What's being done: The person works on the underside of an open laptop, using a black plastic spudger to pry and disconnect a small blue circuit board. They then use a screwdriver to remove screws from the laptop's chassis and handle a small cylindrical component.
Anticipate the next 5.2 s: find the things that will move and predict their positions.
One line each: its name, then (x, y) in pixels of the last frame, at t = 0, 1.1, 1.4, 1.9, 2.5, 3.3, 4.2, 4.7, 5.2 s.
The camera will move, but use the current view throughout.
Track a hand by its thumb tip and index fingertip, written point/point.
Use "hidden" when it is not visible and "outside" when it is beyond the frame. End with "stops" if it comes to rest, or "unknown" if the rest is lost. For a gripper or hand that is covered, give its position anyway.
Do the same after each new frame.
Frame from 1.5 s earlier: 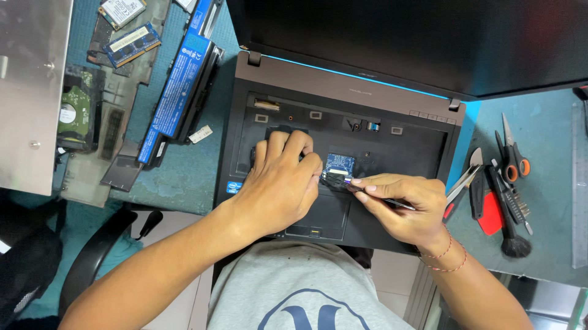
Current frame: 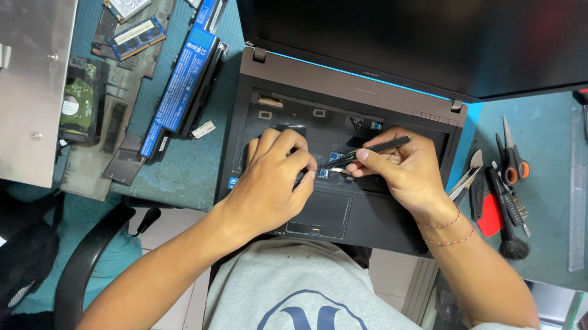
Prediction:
black curved-tip tweezers: (366, 152) (385, 144) (421, 173) (377, 209) (365, 207) (368, 203) (371, 202) (419, 207) (381, 231)
left hand: (307, 174)/(307, 177) (308, 160)/(310, 158) (307, 171)/(293, 185) (321, 200)/(297, 183) (320, 203)/(298, 181) (320, 208)/(300, 180) (319, 207)/(297, 181) (319, 176)/(302, 180) (329, 233)/(330, 192)
right hand: (360, 153)/(363, 146) (392, 141)/(393, 137) (406, 175)/(422, 166) (364, 196)/(369, 198) (358, 200)/(361, 202) (363, 198)/(369, 198) (366, 197)/(372, 197) (432, 206)/(425, 209) (384, 238)/(390, 233)

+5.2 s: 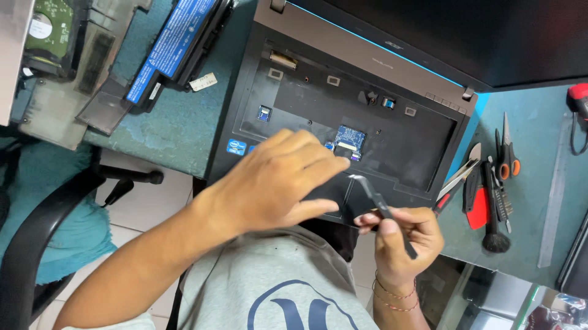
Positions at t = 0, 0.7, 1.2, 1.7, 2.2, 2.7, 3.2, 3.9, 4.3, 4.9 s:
black curved-tip tweezers: (385, 214) (369, 216) (372, 178) (374, 180) (376, 169) (375, 172) (371, 177) (372, 178) (373, 174) (374, 172)
left hand: (335, 209)/(344, 166) (337, 180)/(334, 171) (311, 152)/(325, 142) (309, 157)/(316, 147) (314, 159)/(321, 152) (315, 157)/(322, 150) (318, 152)/(324, 142) (323, 152)/(330, 150) (323, 152)/(320, 149) (326, 158)/(323, 155)
right hand: (388, 221)/(393, 217) (363, 216)/(368, 205) (374, 178)/(382, 176) (375, 179)/(385, 178) (376, 164)/(384, 166) (373, 166)/(381, 167) (370, 171)/(379, 172) (371, 174)/(380, 175) (372, 169)/(381, 171) (372, 166)/(380, 166)

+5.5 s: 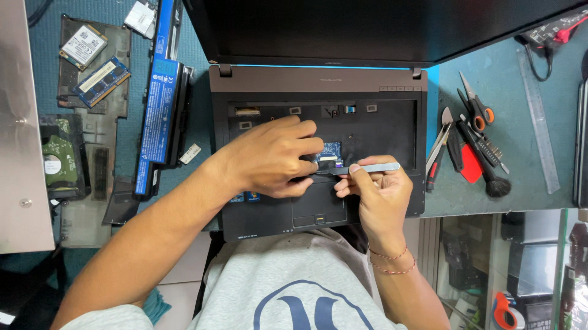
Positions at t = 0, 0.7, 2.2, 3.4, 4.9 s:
black curved-tip tweezers: (357, 170) (371, 176) (369, 174) (354, 185) (341, 176)
left hand: (315, 179)/(313, 171) (314, 191)/(304, 169) (313, 191)/(296, 168) (311, 198)/(296, 173) (310, 196)/(297, 170)
right hand: (354, 165)/(360, 163) (370, 173)/(378, 170) (369, 171)/(378, 169) (345, 179)/(354, 181) (334, 171)/(323, 172)

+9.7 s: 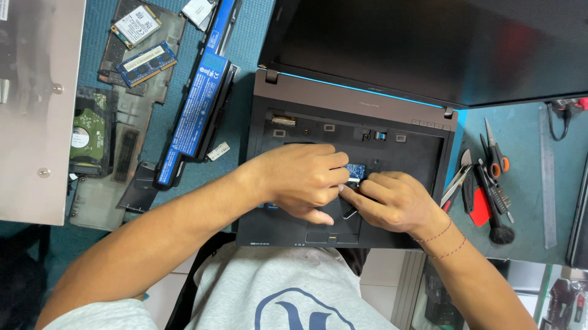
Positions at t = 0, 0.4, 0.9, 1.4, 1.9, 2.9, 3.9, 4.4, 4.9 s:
black curved-tip tweezers: (361, 206) (362, 207) (364, 208) (363, 209) (364, 209) (360, 209) (457, 191) (454, 191) (444, 189)
left hand: (335, 220)/(324, 185) (335, 222)/(323, 185) (339, 224)/(321, 186) (336, 224)/(316, 186) (336, 227)/(319, 186) (339, 232)/(319, 187) (336, 198)/(321, 175) (323, 185)/(319, 161) (252, 169)/(247, 144)
right hand: (357, 194)/(345, 195) (359, 194)/(342, 193) (359, 197)/(341, 190) (356, 197)/(343, 190) (356, 196)/(344, 190) (352, 198)/(341, 188) (470, 192)/(470, 186) (449, 193)/(453, 186) (445, 190)/(451, 182)

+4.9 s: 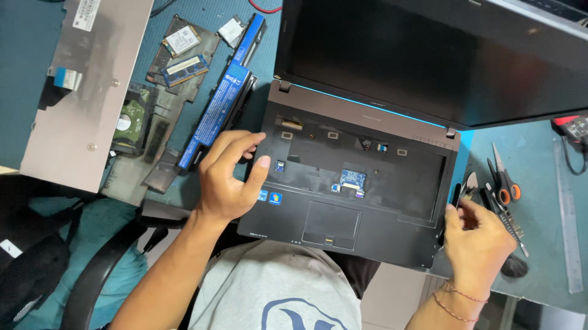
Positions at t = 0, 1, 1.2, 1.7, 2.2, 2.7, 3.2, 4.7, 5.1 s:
black curved-tip tweezers: (452, 209) (362, 188) (342, 172) (336, 160) (324, 145) (320, 143) (321, 142) (335, 144) (310, 178)
left hand: (263, 157)/(262, 137) (281, 166)/(275, 157) (284, 159)/(273, 163) (282, 151)/(277, 161) (265, 157)/(276, 155) (270, 169)/(276, 159) (270, 172)/(275, 160) (273, 176)/(279, 167) (275, 174)/(280, 156)
right hand: (453, 210)/(460, 203) (365, 179)/(362, 179) (352, 162)/(349, 160) (335, 159)/(342, 144) (322, 143)/(324, 131) (317, 143)/(319, 127) (317, 143)/(320, 125) (333, 145)/(339, 121) (302, 179)/(299, 173)

